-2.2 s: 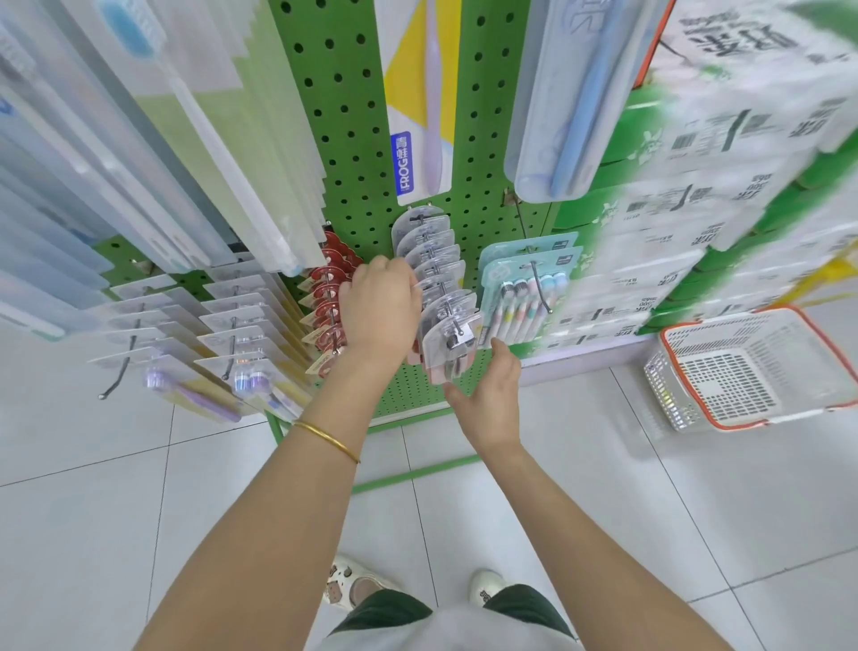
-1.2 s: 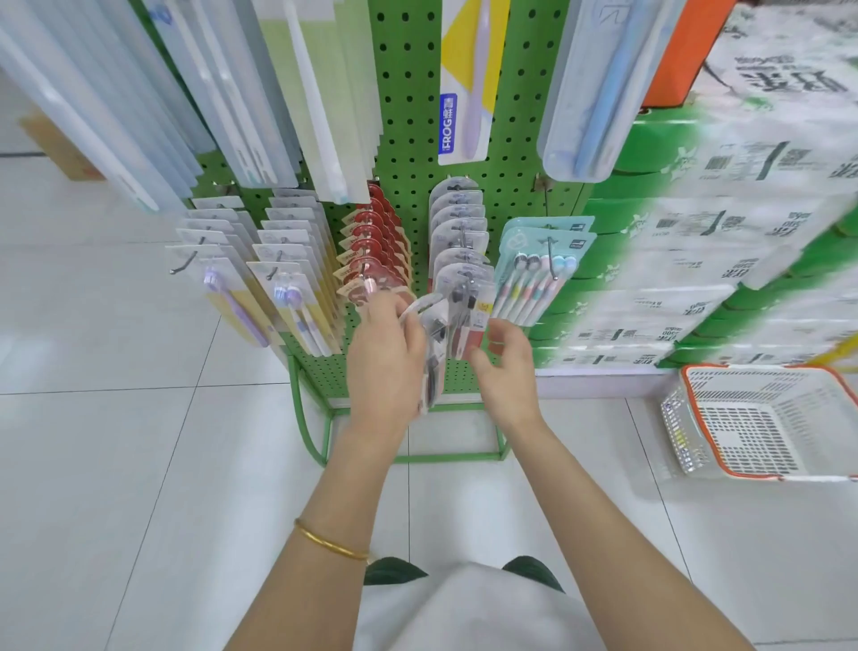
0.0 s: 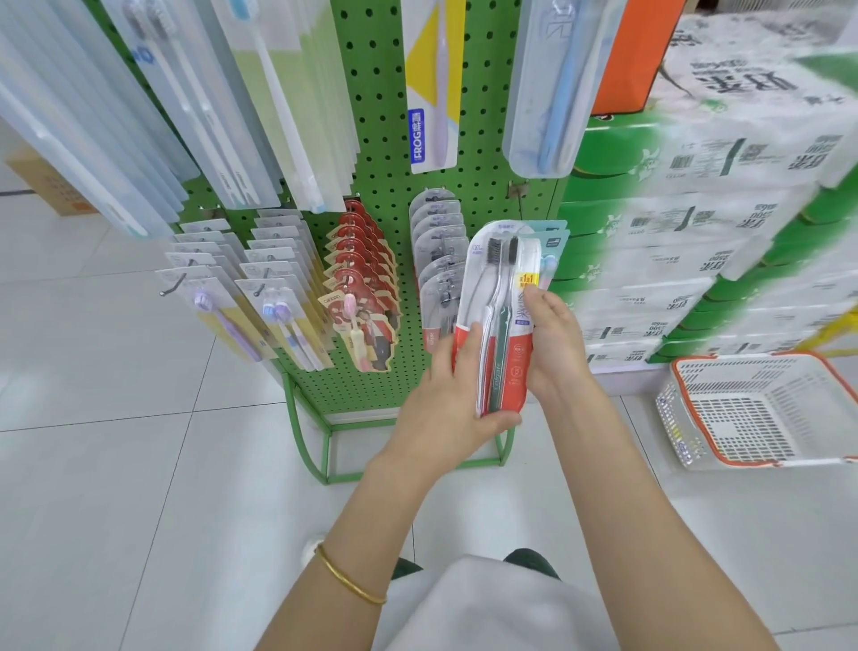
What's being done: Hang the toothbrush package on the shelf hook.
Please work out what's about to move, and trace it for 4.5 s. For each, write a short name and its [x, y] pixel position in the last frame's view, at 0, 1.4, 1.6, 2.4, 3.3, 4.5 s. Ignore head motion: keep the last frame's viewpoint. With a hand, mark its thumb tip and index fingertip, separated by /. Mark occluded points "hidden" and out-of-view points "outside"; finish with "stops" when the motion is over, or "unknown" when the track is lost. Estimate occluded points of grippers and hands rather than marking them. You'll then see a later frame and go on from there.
red and white Colgate toothbrush twin pack: [497, 319] [462, 367] [456, 377] [450, 338] [448, 310] [445, 315]
red and white Colgate toothbrush twin pack: hidden hidden hidden hidden [435, 235] [404, 300]
left hand: [520, 412]/[476, 317] [421, 285]/[426, 283] [422, 294]/[437, 293] [408, 283]/[416, 273] [407, 239]/[433, 236] [390, 315]/[395, 301]
right hand: [524, 287]/[515, 296] [464, 325]/[446, 334] [462, 333]/[421, 341] [420, 335]/[480, 312] [418, 323]/[478, 298] [446, 340]/[487, 309]

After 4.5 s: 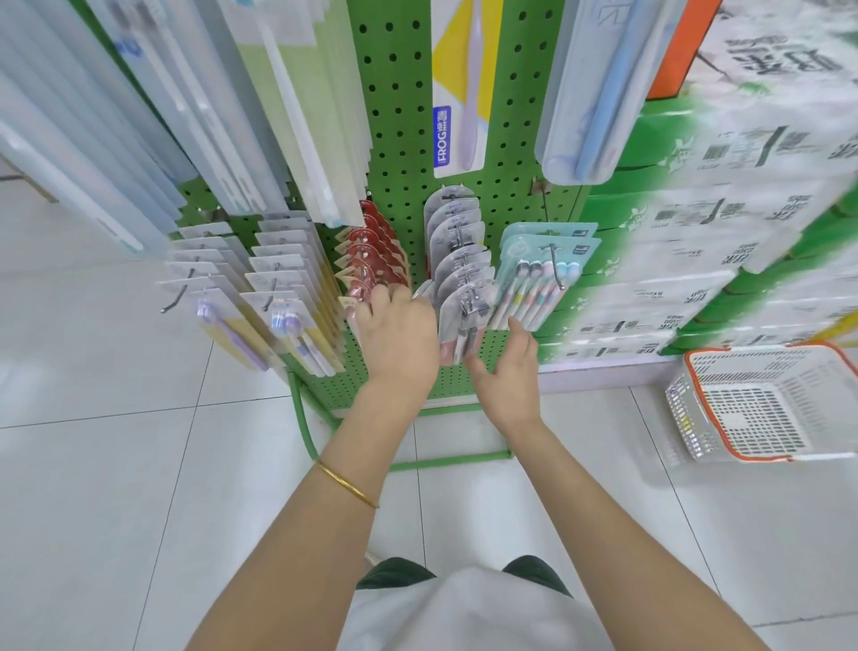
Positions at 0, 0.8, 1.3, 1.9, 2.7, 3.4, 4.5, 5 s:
red and white Colgate toothbrush twin pack: [425, 311] [489, 443] [533, 410] [559, 374] [511, 394] [499, 404] [480, 352] [468, 322]
left hand: [410, 328]/[414, 312] [432, 323]/[442, 310] [545, 390]/[508, 317] [555, 477]/[526, 342] [498, 370]/[501, 357] [439, 306]/[454, 305] [430, 293]/[441, 280] [422, 256]/[436, 242]
right hand: [468, 352]/[511, 317] [495, 367]/[480, 385] [540, 340]/[532, 347] [574, 318]/[560, 321] [519, 356]/[514, 341] [498, 351]/[450, 356] [442, 343]/[503, 324] [433, 325]/[498, 311]

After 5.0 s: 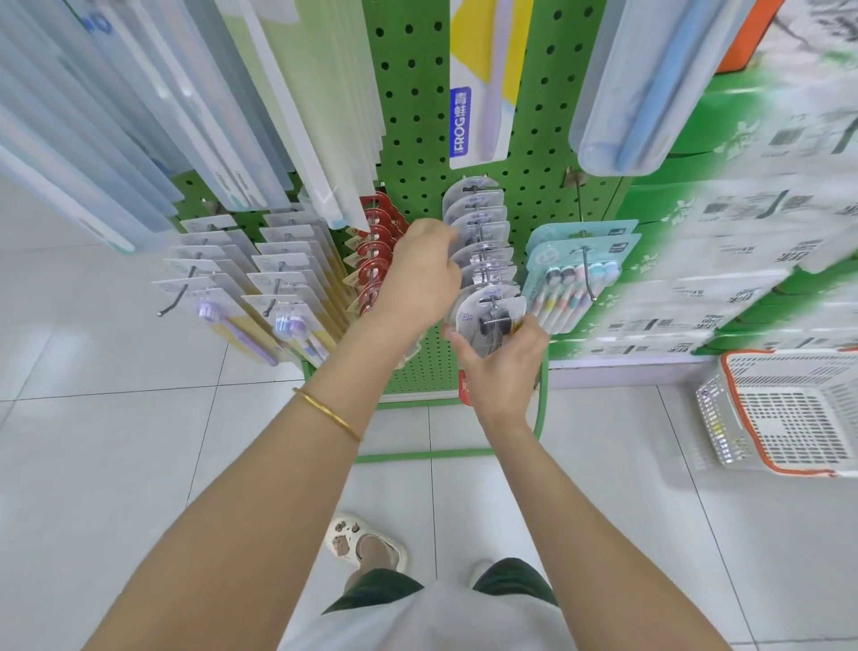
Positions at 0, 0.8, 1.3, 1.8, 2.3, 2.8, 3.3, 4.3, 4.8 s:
red and white Colgate toothbrush twin pack: [485, 336] [487, 321] [486, 327] [493, 353] stops
red and white Colgate toothbrush twin pack: hidden [478, 225] [456, 255] [438, 313] [458, 419] [493, 453] [537, 404] [533, 381] [503, 437]
left hand: [436, 260]/[453, 243] [440, 234]/[470, 223] [420, 258]/[439, 250] [420, 318]/[425, 300] [429, 364]/[421, 340] [440, 367]/[407, 334] [564, 440]/[512, 355] [532, 444]/[543, 393] [467, 328]/[458, 318]
right hand: [447, 332]/[519, 318] [453, 339]/[527, 310] [454, 345]/[531, 317] [476, 361]/[543, 334] [494, 388]/[502, 366] [506, 410]/[498, 422] [558, 372]/[561, 382] [547, 366]/[545, 362] [520, 407]/[515, 408]

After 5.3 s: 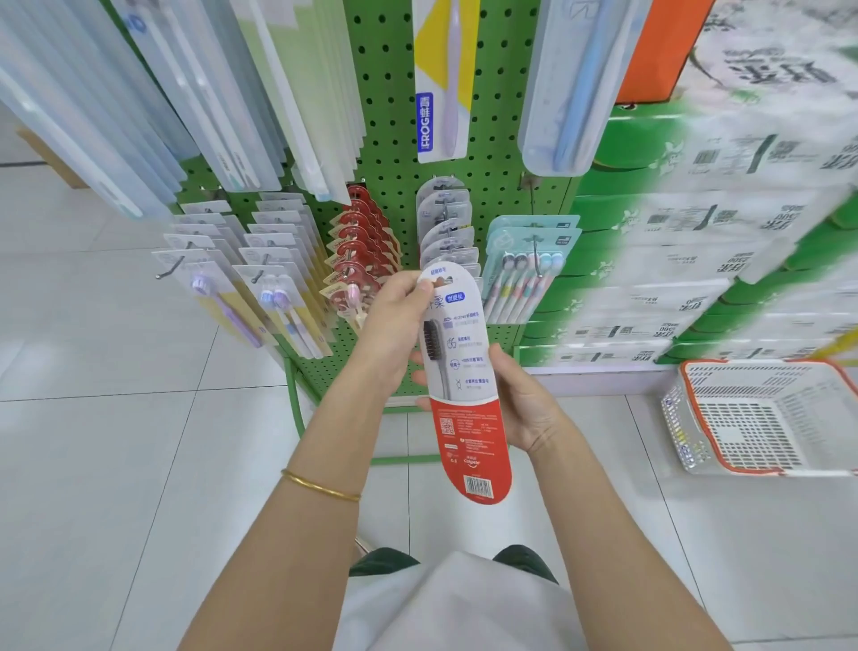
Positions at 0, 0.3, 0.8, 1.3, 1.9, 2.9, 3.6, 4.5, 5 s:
red and white Colgate toothbrush twin pack: [463, 381] [485, 353] [453, 330] [444, 292] [448, 269] [440, 285] [442, 304] stops
red and white Colgate toothbrush twin pack: hidden hidden hidden hidden [446, 206] [410, 245] [409, 358] [453, 349] [505, 332]
left hand: [428, 280]/[444, 283] [401, 276]/[408, 261] [400, 266]/[407, 246] [411, 241]/[436, 231] [413, 216]/[435, 212] [394, 254]/[400, 245] [385, 320]/[404, 312] [466, 346]/[428, 279] [500, 423]/[490, 307]
right hand: [472, 346]/[423, 338] [485, 338]/[481, 326] [428, 342]/[491, 308] [424, 328]/[486, 303] [421, 315]/[484, 289] [427, 326]/[493, 300] [458, 347]/[478, 333] [476, 308]/[459, 316] [534, 303]/[519, 309]

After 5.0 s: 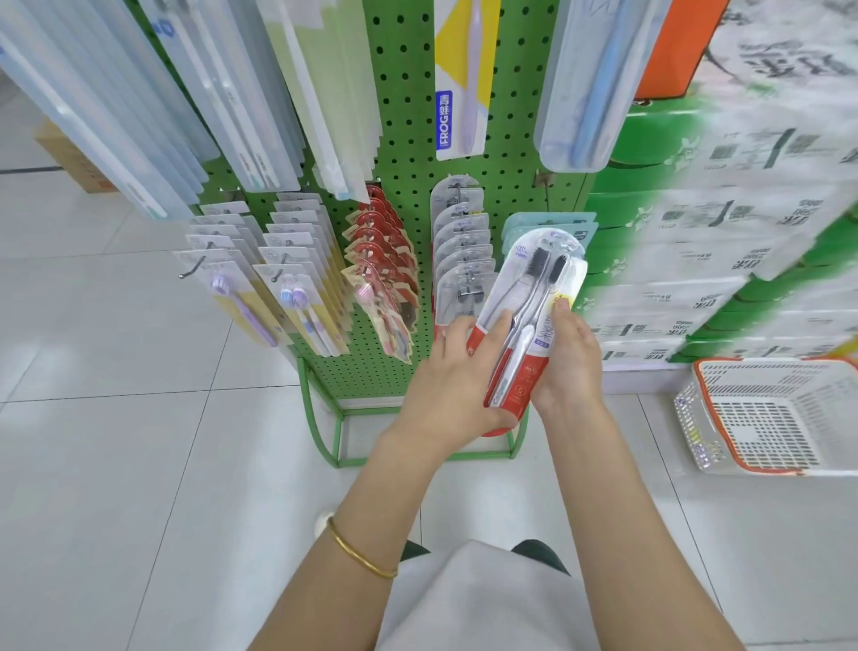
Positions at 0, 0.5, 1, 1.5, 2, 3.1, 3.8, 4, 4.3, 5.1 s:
red and white Colgate toothbrush twin pack: [523, 329] [508, 303] [479, 330] [475, 357] [499, 349] [468, 308] [467, 301] [467, 300] [469, 302] [465, 307]
red and white Colgate toothbrush twin pack: hidden hidden hidden hidden hidden hidden [456, 185] [457, 185] [458, 188] [423, 252]
left hand: [519, 420]/[509, 304] [478, 400]/[480, 305] [480, 324]/[481, 319] [429, 277]/[448, 272] [431, 287]/[441, 271] [426, 257]/[438, 243] [426, 207]/[443, 186] [427, 213]/[442, 198] [430, 211]/[446, 196] [414, 255]/[420, 246]
right hand: [551, 300]/[537, 305] [550, 273]/[497, 286] [497, 308]/[493, 291] [489, 318]/[466, 323] [491, 324]/[496, 319] [432, 311]/[496, 291] [441, 305]/[506, 277] [438, 303]/[508, 272] [440, 303]/[513, 275] [439, 317]/[514, 286]

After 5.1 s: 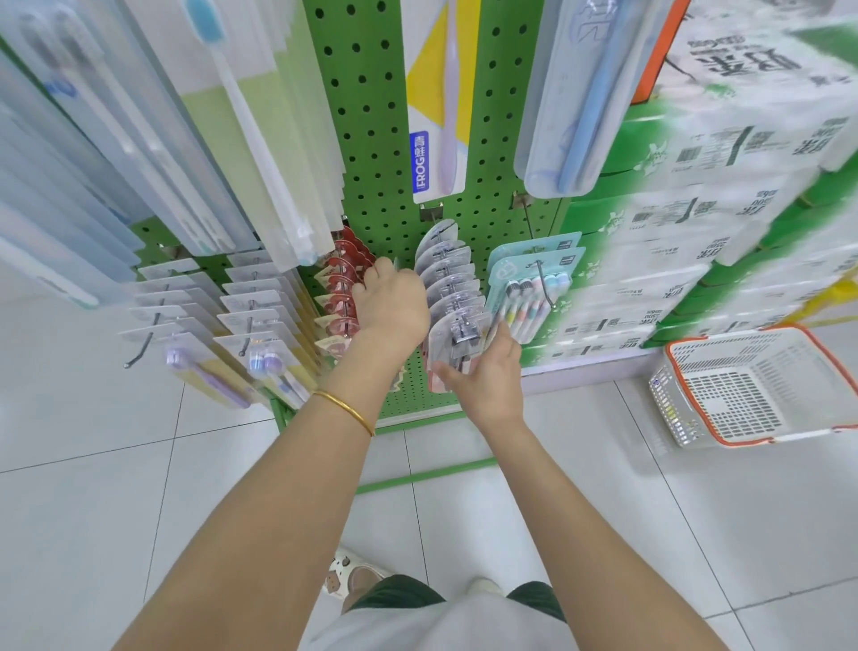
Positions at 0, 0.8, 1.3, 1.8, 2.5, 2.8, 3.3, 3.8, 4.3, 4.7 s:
red and white Colgate toothbrush twin pack: [406, 295] [458, 414] [506, 435] [543, 382] [578, 329] [546, 385] [540, 415] [494, 393] [473, 368] [462, 355]
left hand: [398, 300]/[402, 288] [406, 364]/[415, 359] [464, 337]/[452, 313] [565, 427]/[519, 350] [562, 419]/[563, 393] [537, 301]/[532, 289] [517, 302]/[526, 299] [437, 328]/[444, 308] [446, 322]/[449, 302] [439, 325]/[441, 313]
right hand: [432, 362]/[505, 318] [487, 398]/[483, 384] [517, 388]/[503, 406] [562, 347]/[559, 352] [583, 322]/[582, 309] [555, 366]/[551, 346] [575, 361]/[493, 359] [462, 379]/[503, 337] [433, 373]/[496, 336] [421, 362]/[484, 332]

